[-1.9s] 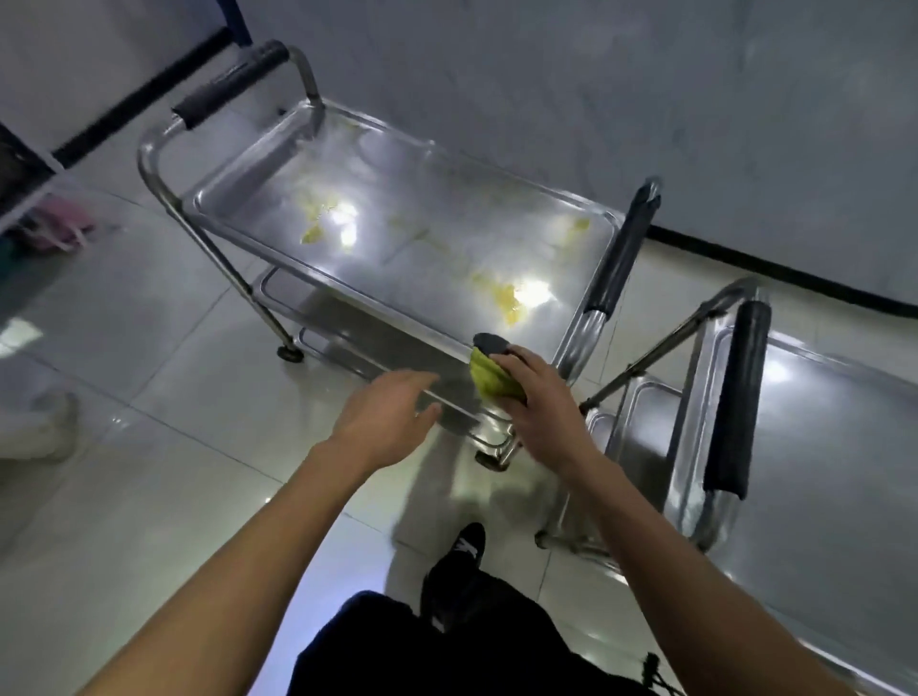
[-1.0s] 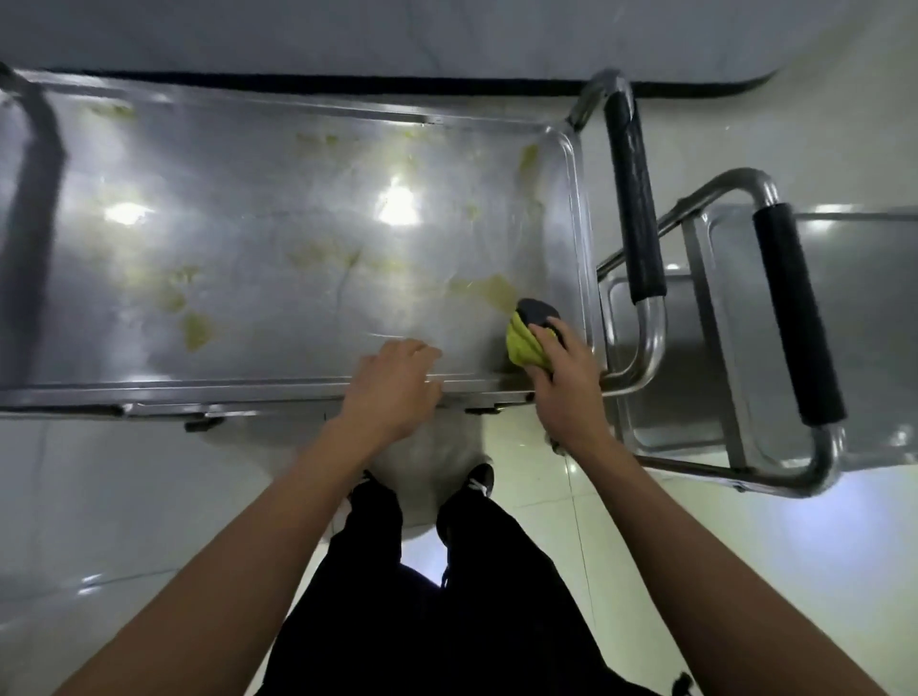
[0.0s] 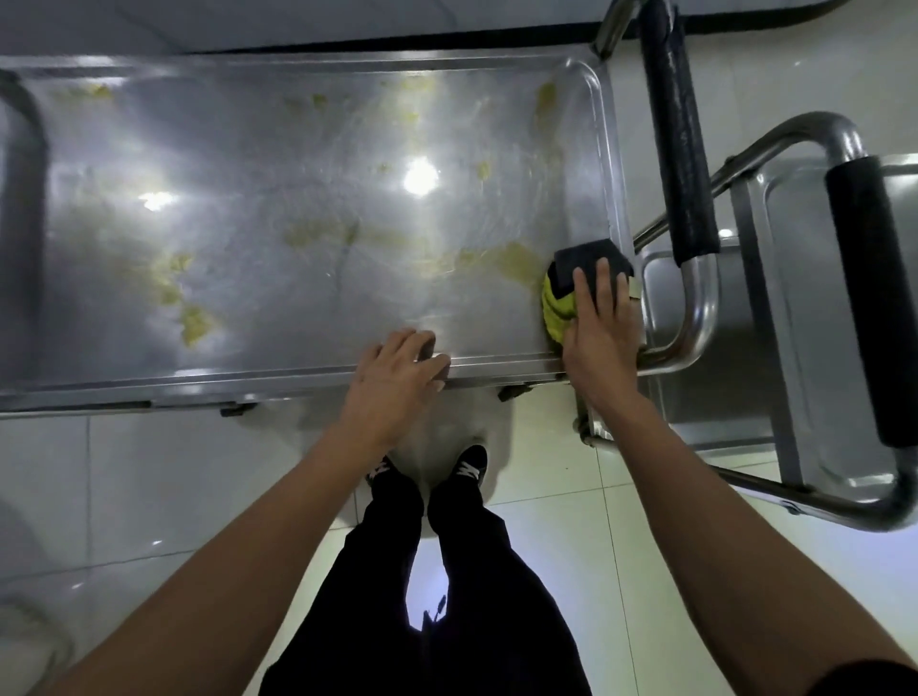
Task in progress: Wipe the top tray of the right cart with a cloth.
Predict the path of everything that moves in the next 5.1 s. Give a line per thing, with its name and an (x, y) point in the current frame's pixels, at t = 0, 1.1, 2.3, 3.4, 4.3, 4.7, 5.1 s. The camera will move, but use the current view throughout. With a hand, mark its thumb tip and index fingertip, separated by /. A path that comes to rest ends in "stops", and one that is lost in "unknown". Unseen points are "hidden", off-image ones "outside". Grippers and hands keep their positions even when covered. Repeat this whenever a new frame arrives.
yellow-green and dark gray cloth: (585, 291) (348, 310) (584, 310) (343, 233) (582, 222) (478, 195) (330, 163)
left hand: (436, 380)/(439, 363) (287, 393)/(294, 361) (445, 368)/(447, 342) (291, 341)/(305, 323) (424, 266)/(427, 256) (369, 279)/(372, 242) (359, 275)/(360, 234)
right hand: (575, 328)/(585, 273) (350, 357)/(329, 301) (559, 363)/(572, 291) (334, 268)/(333, 222) (559, 251)/(573, 211) (458, 223)/(468, 186) (325, 197)/(308, 162)

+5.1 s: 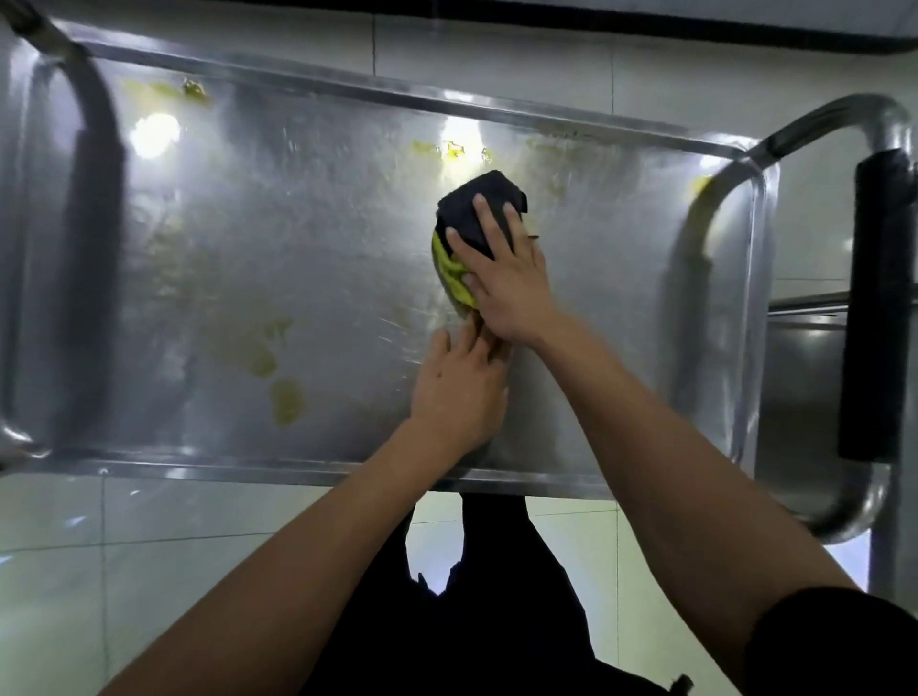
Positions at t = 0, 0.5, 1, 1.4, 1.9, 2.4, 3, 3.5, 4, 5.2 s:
yellow-green and dark gray cloth: (479, 237) (636, 252) (743, 267) (670, 223) (438, 146) (634, 159) (760, 201) (736, 374) (684, 424) (322, 366)
left hand: (505, 377)/(504, 324) (513, 365)/(506, 338) (564, 328)/(559, 300) (488, 300)/(479, 277) (469, 321)/(463, 275) (526, 307)/(509, 273) (629, 324)/(625, 243) (636, 319)/(634, 239) (597, 381)/(589, 352) (138, 442)/(138, 415)
right hand: (468, 274)/(452, 230) (614, 275)/(621, 235) (715, 287)/(730, 250) (639, 256)/(655, 204) (424, 182)/(412, 138) (618, 181)/(620, 141) (733, 221)/(744, 184) (711, 390)/(727, 353) (655, 441)/(672, 405) (304, 408)/(300, 349)

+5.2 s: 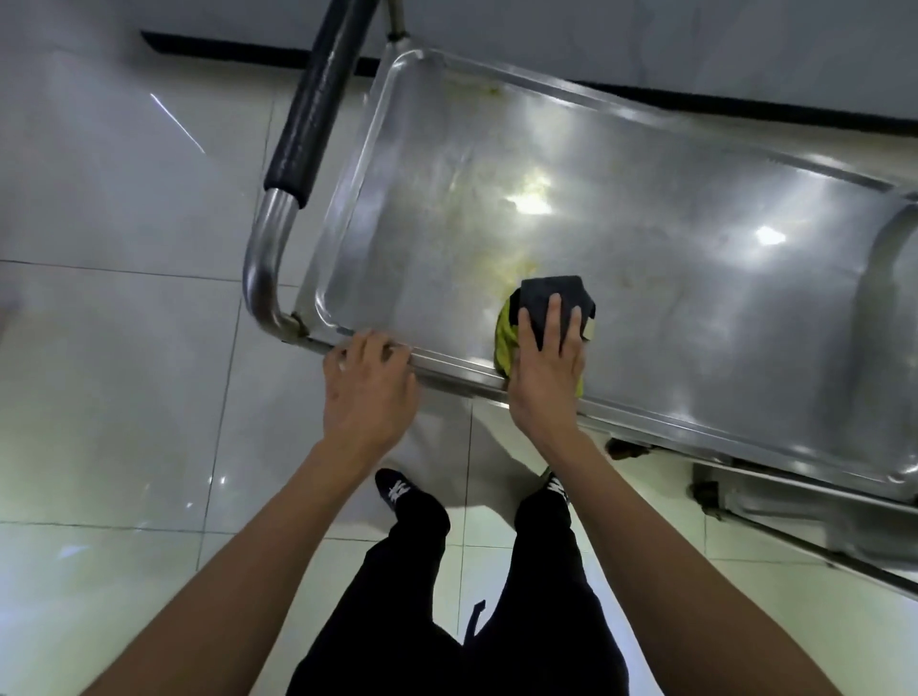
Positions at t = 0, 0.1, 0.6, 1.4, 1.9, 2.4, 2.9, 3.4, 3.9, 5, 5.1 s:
yellow-green and dark gray cloth: (545, 330) (515, 323) (461, 311) (339, 260) (479, 258) (627, 264) (668, 245) (610, 238) (387, 156) (710, 235) (686, 223)
left hand: (407, 373)/(402, 354) (391, 381)/(390, 355) (358, 387)/(368, 354) (364, 384)/(372, 353) (420, 326)/(419, 318) (513, 396)/(526, 371) (567, 372)/(567, 347) (435, 288)/(434, 256) (414, 293)/(418, 261) (465, 205)/(460, 189) (447, 210)/(442, 190)
right hand: (521, 368)/(528, 315) (493, 360)/(498, 306) (466, 333)/(456, 295) (322, 292)/(302, 263) (469, 286)/(450, 254) (625, 301)/(627, 249) (663, 259)/(668, 229) (582, 246)/(606, 212) (369, 184)/(356, 140) (693, 237)/(712, 219) (673, 231)/(689, 206)

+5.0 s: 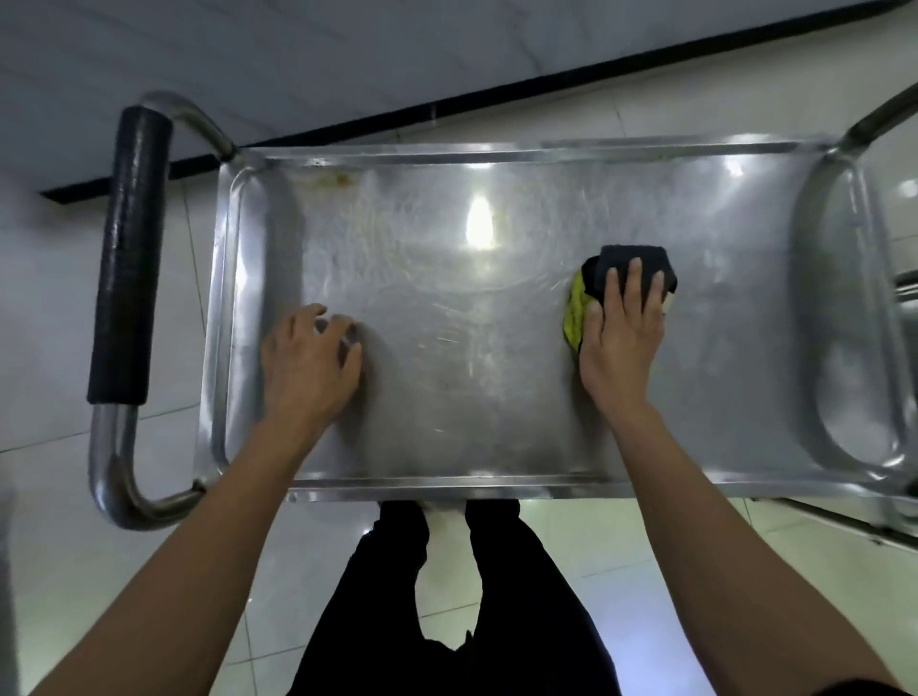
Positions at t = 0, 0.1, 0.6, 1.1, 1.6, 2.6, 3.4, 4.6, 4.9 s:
yellow-green and dark gray cloth: (618, 296) (589, 289) (363, 238) (284, 224) (494, 236) (381, 178) (331, 181) (736, 328) (747, 333)
left hand: (353, 347)/(345, 327) (337, 355)/(328, 331) (331, 368)/(320, 324) (330, 375)/(318, 329) (399, 341)/(392, 314) (286, 305)/(283, 278) (298, 312)/(286, 278) (590, 368)/(585, 349) (659, 344)/(656, 326)
right hand: (600, 305)/(617, 274) (576, 306)/(588, 267) (354, 264)/(351, 218) (282, 251)/(273, 211) (484, 253)/(489, 212) (362, 199)/(368, 162) (323, 204)/(316, 167) (710, 335)/(744, 310) (721, 348)/(759, 315)

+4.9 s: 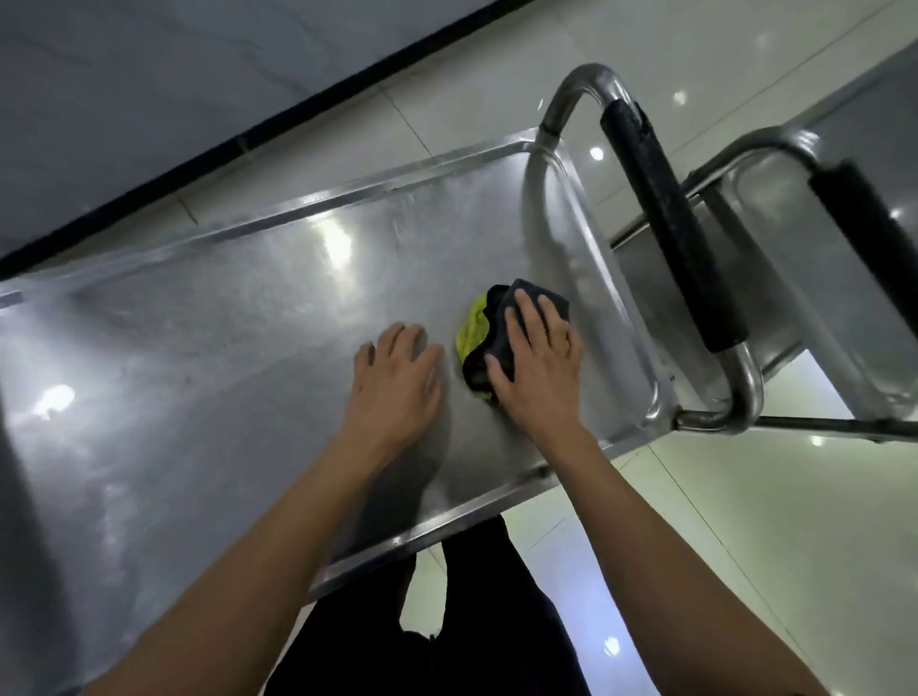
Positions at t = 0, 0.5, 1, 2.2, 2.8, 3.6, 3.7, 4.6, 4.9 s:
yellow-green and dark gray cloth: (509, 334) (541, 243) (512, 166) (602, 439) (509, 328) (459, 240) (484, 278) (500, 437) (438, 345)
left hand: (435, 377)/(431, 357) (482, 277)/(471, 263) (491, 349)/(473, 301) (515, 411)/(493, 360) (427, 369)/(411, 333) (431, 375)/(415, 330) (432, 373)/(414, 328) (410, 385)/(393, 356) (331, 389)/(306, 339)
right hand: (493, 357)/(514, 313) (515, 239)/(529, 219) (486, 167)/(490, 148) (581, 455)/(575, 421) (483, 338)/(484, 310) (435, 253)/(437, 229) (459, 291)/(460, 264) (474, 452)/(471, 417) (410, 359)/(412, 328)

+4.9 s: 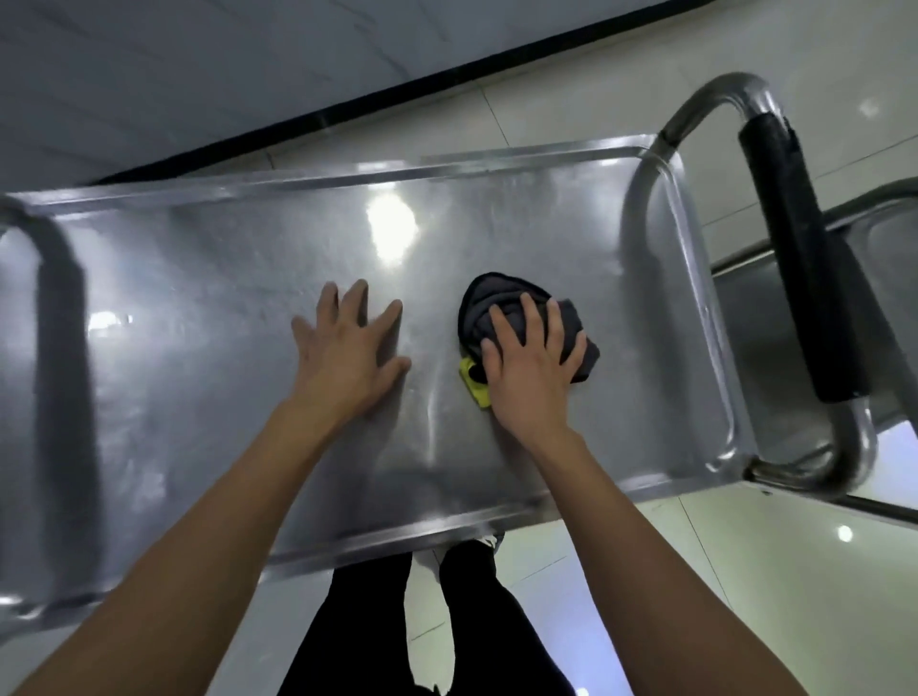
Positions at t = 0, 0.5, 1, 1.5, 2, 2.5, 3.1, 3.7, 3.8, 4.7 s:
yellow-green and dark gray cloth: (522, 336) (468, 184) (485, 337) (502, 499) (459, 434) (378, 209) (388, 316) (404, 518) (404, 514) (269, 213)
left hand: (407, 356)/(392, 303) (407, 376)/(393, 302) (406, 366)/(391, 299) (406, 417)/(396, 367) (340, 394)/(330, 355) (304, 369)/(300, 335) (316, 384)/(306, 333) (290, 490)/(291, 439) (291, 492)/(292, 439) (210, 361)/(201, 327)
right hand: (492, 343)/(498, 313) (438, 178)/(447, 151) (455, 350)/(461, 320) (470, 523)/(478, 475) (424, 446)/(433, 402) (345, 214)/(356, 180) (353, 325)/(365, 295) (365, 545)/(378, 491) (365, 539)/(375, 486) (230, 218)/(241, 179)

